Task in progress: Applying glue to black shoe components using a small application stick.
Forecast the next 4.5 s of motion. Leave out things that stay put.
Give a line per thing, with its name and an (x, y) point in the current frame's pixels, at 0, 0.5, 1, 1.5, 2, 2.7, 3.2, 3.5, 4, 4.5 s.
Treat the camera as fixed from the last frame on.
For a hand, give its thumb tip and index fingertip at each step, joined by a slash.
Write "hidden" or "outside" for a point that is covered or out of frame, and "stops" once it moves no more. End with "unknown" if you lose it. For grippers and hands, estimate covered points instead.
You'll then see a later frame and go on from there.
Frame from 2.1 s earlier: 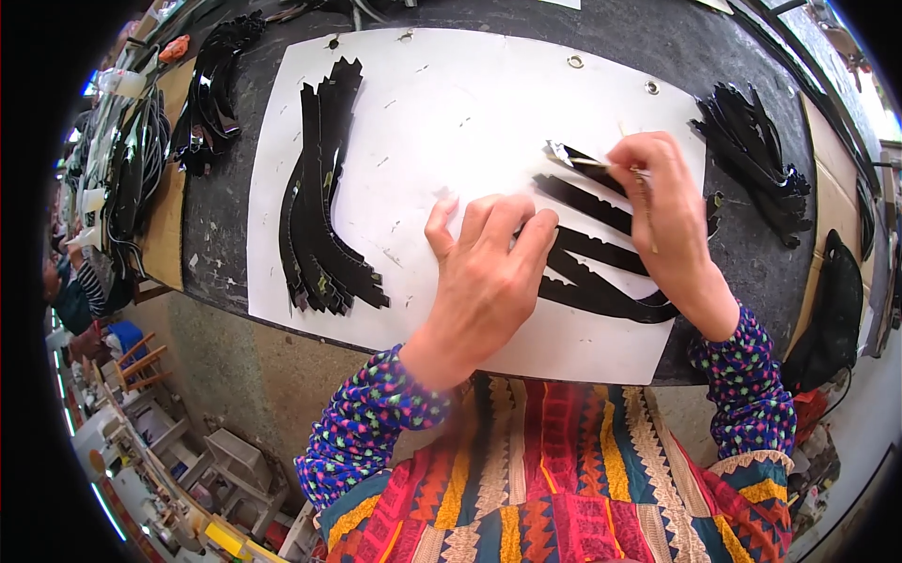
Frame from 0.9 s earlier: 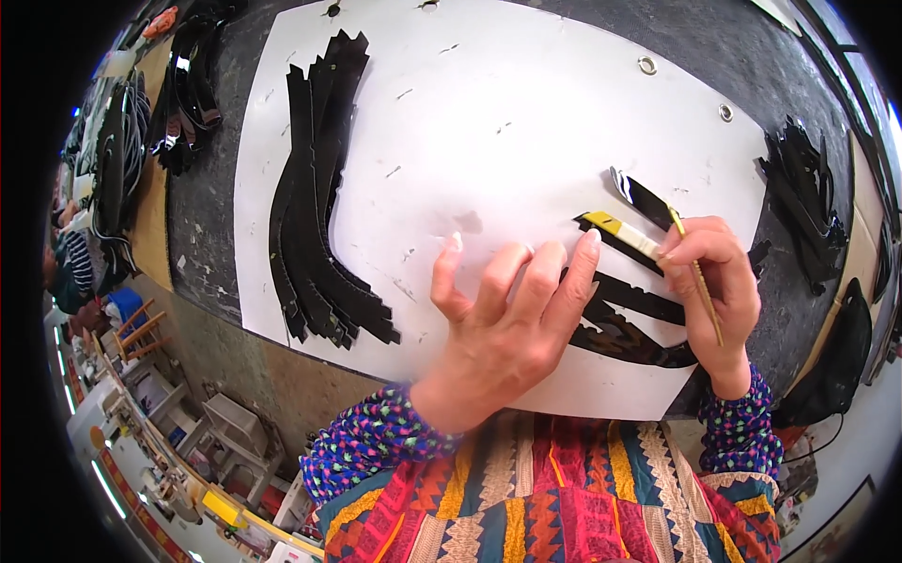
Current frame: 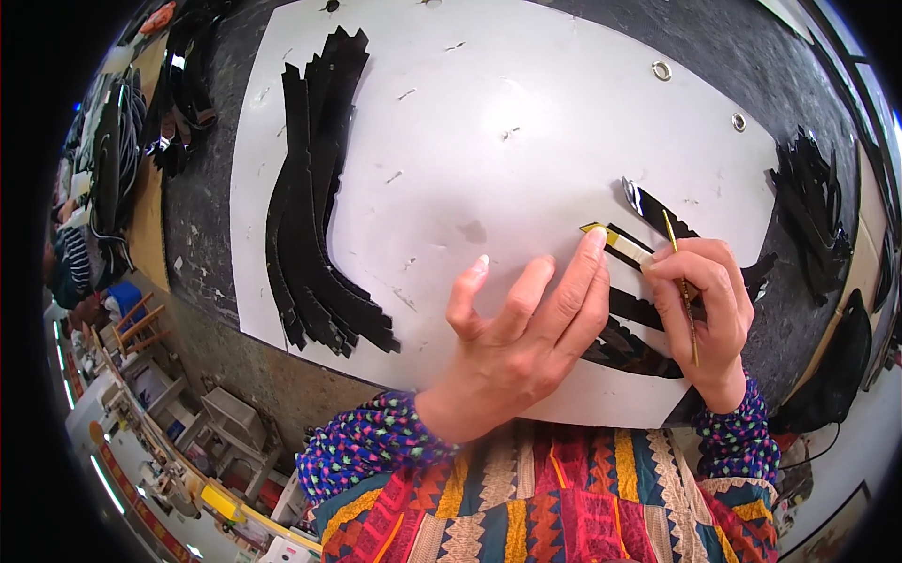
thin brass-colored application stick: (682, 286) (684, 283) (680, 283) (679, 285) (679, 286) (677, 290) (680, 297) (705, 273) (680, 247) (682, 248)
left hand: (569, 298)/(586, 271) (566, 300)/(588, 269) (561, 302)/(586, 271) (564, 302)/(586, 271) (564, 306)/(589, 278) (557, 291)/(593, 244) (556, 288)/(604, 245) (554, 283)/(607, 246) (569, 288)/(614, 253) (570, 289)/(614, 253)
right hand: (654, 271)/(661, 260) (648, 270)/(662, 253) (649, 267)/(662, 250) (647, 271)/(661, 255) (648, 273)/(662, 257) (652, 279)/(662, 265) (659, 280)/(667, 269) (675, 261)/(666, 242) (642, 232)/(627, 228) (646, 234)/(628, 234)

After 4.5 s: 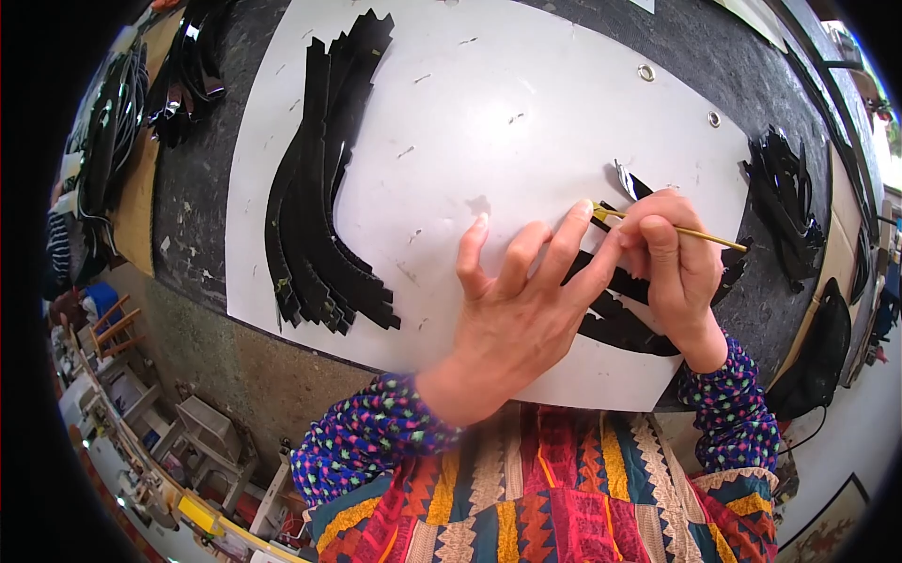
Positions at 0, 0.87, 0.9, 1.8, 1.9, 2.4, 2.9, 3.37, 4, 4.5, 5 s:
thin brass-colored application stick: (672, 228) (661, 246) (660, 249) (637, 223) (652, 223) (648, 277) (644, 271) (644, 276) (626, 274) hidden hidden
yellow and white template strip: (613, 222) (613, 207) (615, 205) (594, 202) (615, 199) (597, 253) (589, 246) (591, 253) stops
left hand: (565, 276)/(607, 239) (556, 252)/(590, 218) (555, 256)/(586, 222) (533, 275)/(549, 255) (532, 278)/(552, 256) (538, 293)/(559, 255) (525, 295)/(547, 253) (540, 305)/(557, 269) (531, 301)/(557, 262) (534, 309)/(557, 262) (536, 310)/(557, 265)
right hand: (640, 215)/(623, 218) (639, 232)/(645, 214) (639, 232)/(645, 213) (626, 224)/(624, 200) (636, 229)/(638, 207) (640, 274)/(634, 260) (636, 265)/(626, 253) (634, 269)/(626, 258) (612, 277)/(612, 257) unknown

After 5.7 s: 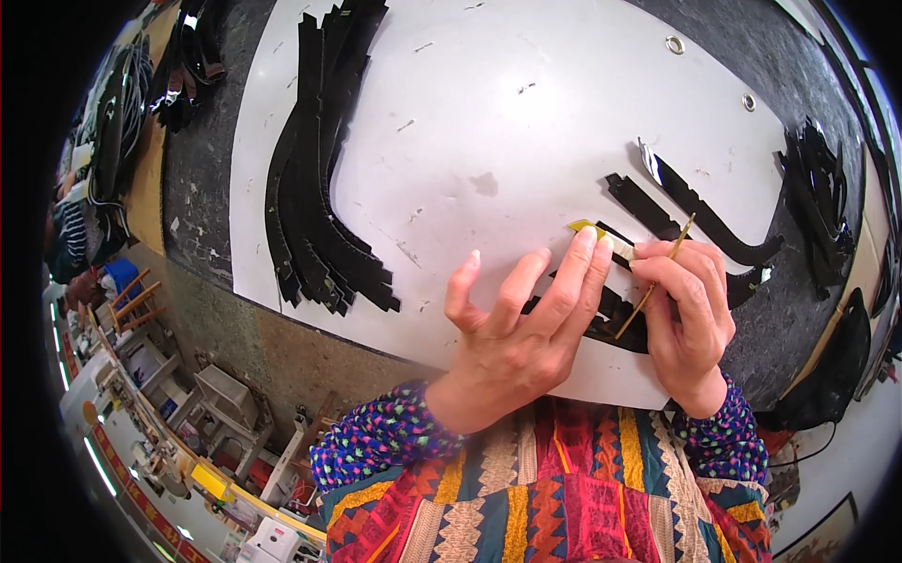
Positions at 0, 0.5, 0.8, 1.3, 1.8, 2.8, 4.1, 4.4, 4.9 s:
thin brass-colored application stick: (658, 276) (660, 275) (660, 276) (659, 279) (768, 284) (706, 243) (687, 249) (660, 251) (644, 232)
yellow and white template strip: (617, 246) (619, 247) (621, 246) (621, 244) (635, 240) (638, 235) (632, 231) (617, 212) (607, 201)
right hand: (645, 279)/(642, 258) (648, 277)/(650, 256) (648, 279)/(651, 259) (650, 279)/(649, 264) (750, 266)/(729, 232) (685, 223)/(659, 215) (651, 237)/(654, 223) (641, 232)/(648, 219) (629, 221)/(629, 209)

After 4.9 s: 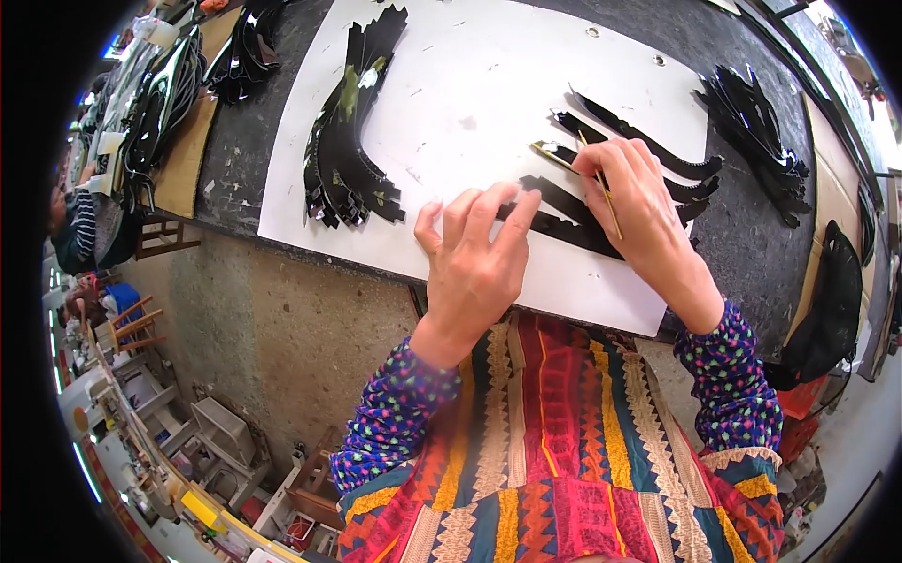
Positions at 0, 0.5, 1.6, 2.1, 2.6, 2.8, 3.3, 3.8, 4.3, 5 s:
thin brass-colored application stick: (602, 184) (618, 232) (605, 241) stops
yellow and white template strip: (567, 163) (567, 214) (566, 216) (565, 218) (566, 218) (564, 217) (566, 216) stops
left hand: (513, 231)/(530, 197) (516, 242)/(531, 212) (525, 257)/(531, 209) (526, 266)/(536, 218) (528, 265)/(536, 220) (527, 264)/(535, 218) (520, 255)/(540, 212) (516, 253)/(548, 212) (519, 245)/(553, 212) (516, 246)/(552, 211)
right hand: (589, 179)/(584, 165) (599, 225)/(598, 205) (582, 239)/(585, 216) (583, 238)/(589, 216) (585, 240)/(589, 218) stops

